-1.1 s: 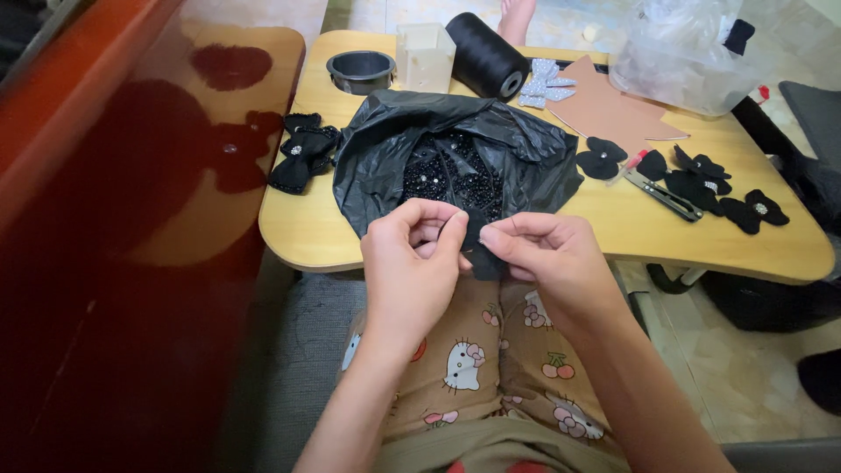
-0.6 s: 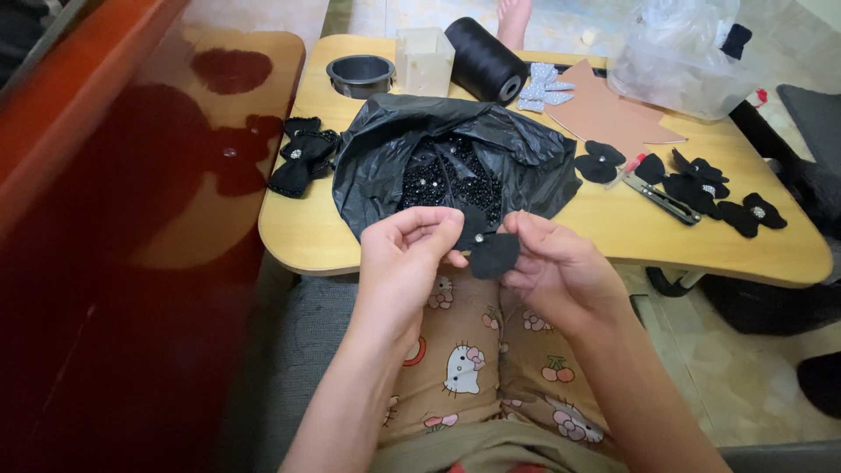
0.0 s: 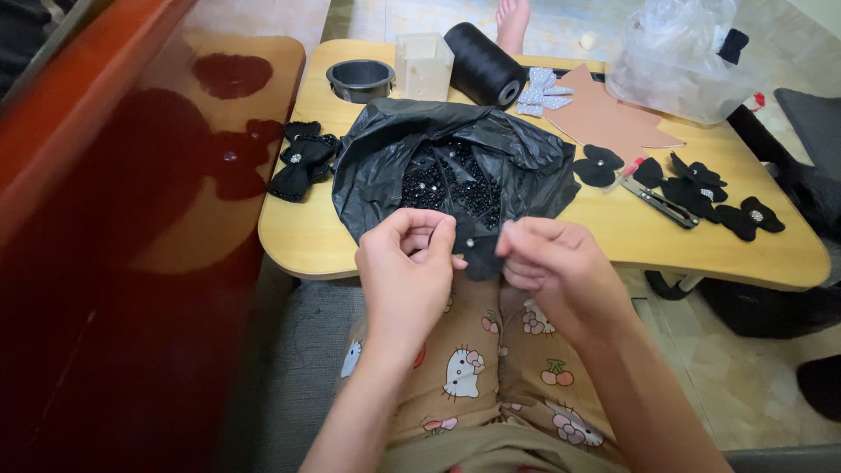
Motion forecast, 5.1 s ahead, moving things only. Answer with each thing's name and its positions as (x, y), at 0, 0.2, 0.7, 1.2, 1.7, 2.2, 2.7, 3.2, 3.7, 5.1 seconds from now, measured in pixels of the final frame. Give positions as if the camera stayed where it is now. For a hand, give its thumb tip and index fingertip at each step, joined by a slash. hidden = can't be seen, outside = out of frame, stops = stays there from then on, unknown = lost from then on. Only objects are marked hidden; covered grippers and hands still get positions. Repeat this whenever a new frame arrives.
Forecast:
black felt bow with rhinestone: (473, 244) (466, 248) (444, 251) (452, 278) (462, 300) (497, 270) (477, 241) (472, 238) (479, 240) (480, 237)
sewing needle with thread: (499, 236) (474, 241) (579, 208) (554, 214) (475, 265) (510, 230) (508, 227) (505, 238) (507, 226) (503, 223)
left hand: (446, 228)/(448, 224) (445, 225)/(447, 226) (427, 230)/(433, 228) (443, 248)/(451, 249) (466, 274)/(470, 270) (489, 239)/(496, 233) (494, 234)/(494, 227) (489, 226)/(493, 232) (493, 230)/(500, 240) (498, 228)/(502, 239)
right hand: (512, 226)/(501, 252) (503, 241)/(476, 239) (599, 209)/(588, 209) (572, 220)/(559, 216) (483, 267)/(486, 293) (516, 232)/(516, 250) (509, 221)/(506, 239) (516, 222)/(507, 242) (512, 221)/(507, 216) (509, 225)/(505, 218)

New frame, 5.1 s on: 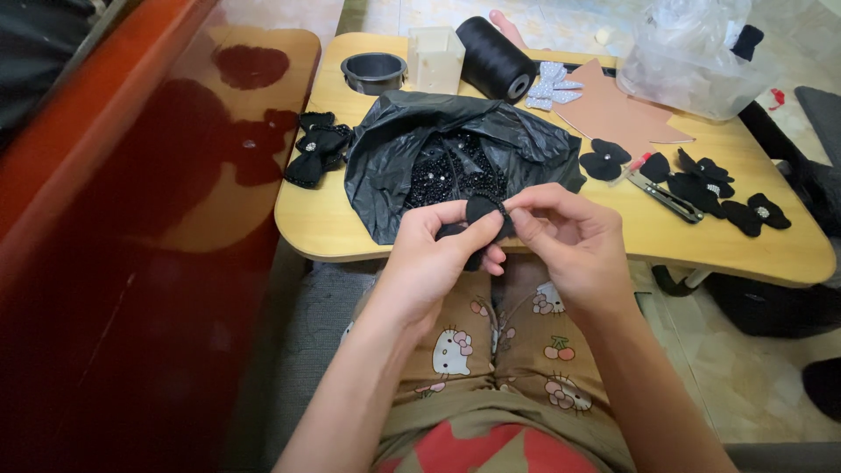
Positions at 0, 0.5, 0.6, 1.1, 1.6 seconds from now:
left hand: (500, 215)/(503, 226) (500, 213)/(503, 226) (501, 215)/(505, 226) (495, 215)/(499, 228) (486, 231)/(487, 247)

